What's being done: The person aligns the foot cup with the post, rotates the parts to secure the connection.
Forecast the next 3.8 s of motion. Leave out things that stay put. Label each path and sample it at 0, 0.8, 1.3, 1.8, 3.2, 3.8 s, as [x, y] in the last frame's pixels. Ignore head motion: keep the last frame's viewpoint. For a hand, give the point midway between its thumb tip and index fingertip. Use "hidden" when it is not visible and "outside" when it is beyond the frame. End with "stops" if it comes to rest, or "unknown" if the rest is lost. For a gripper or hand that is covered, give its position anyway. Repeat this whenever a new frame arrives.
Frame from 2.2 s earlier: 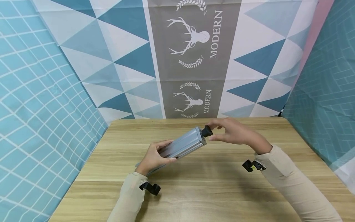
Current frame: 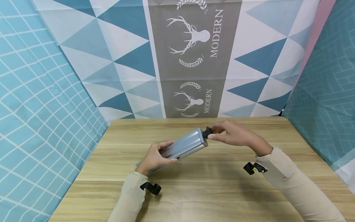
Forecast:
silver aluminum post: [174, 151] [174, 151] [173, 151] [174, 151] [180, 159] [183, 160]
black foot cup: [207, 133] [206, 132] [207, 133] [207, 133] [221, 153] [225, 161]
left hand: [173, 151] [172, 151] [173, 151] [173, 151] [185, 159] [191, 162]
right hand: [205, 137] [203, 135] [203, 134] [204, 135] [219, 144] [229, 148]

